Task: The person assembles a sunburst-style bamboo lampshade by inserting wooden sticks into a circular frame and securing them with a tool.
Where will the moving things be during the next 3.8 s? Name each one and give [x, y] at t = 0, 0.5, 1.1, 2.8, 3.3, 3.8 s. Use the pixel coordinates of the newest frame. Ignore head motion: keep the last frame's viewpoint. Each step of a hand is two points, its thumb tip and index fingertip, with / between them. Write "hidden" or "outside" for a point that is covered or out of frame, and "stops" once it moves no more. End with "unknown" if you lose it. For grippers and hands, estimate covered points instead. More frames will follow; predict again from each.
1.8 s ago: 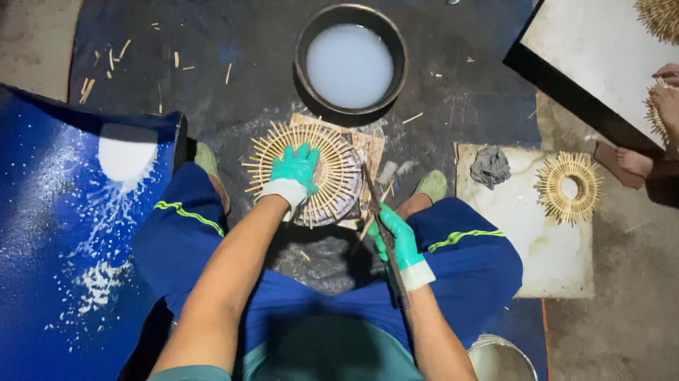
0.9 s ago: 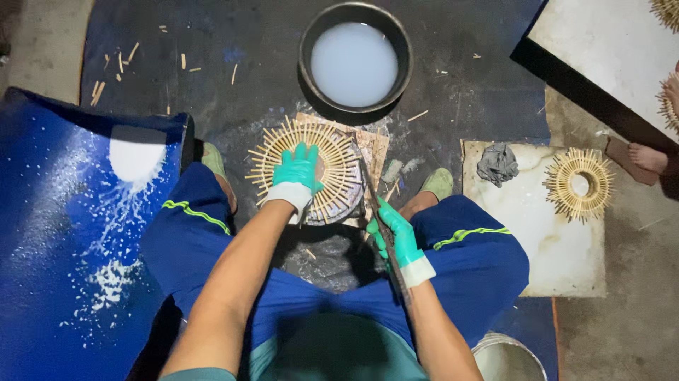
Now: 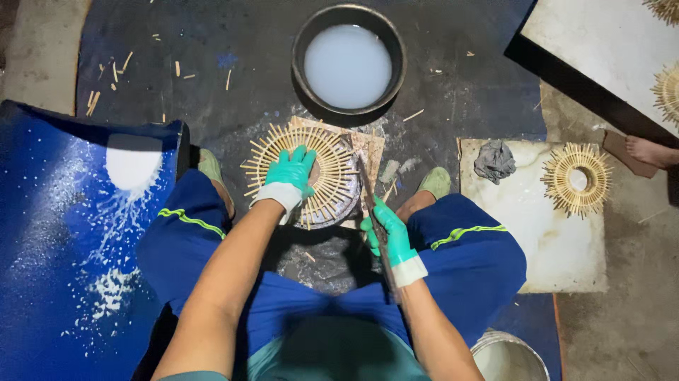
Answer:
bamboo sunburst ring: [300, 171] [303, 165] [308, 164] [512, 263] stops
long dark metal bar tool: [378, 230] [405, 190] [365, 161] [501, 258] [534, 342] [525, 375]
left hand: [309, 193]/[314, 152] [275, 175]/[241, 155] [265, 172]/[263, 166] unknown
right hand: [377, 211]/[368, 197] [401, 201]/[399, 180] [346, 160]/[347, 146] [498, 252]/[497, 256] [528, 331]/[522, 333] [534, 282]/[536, 283]

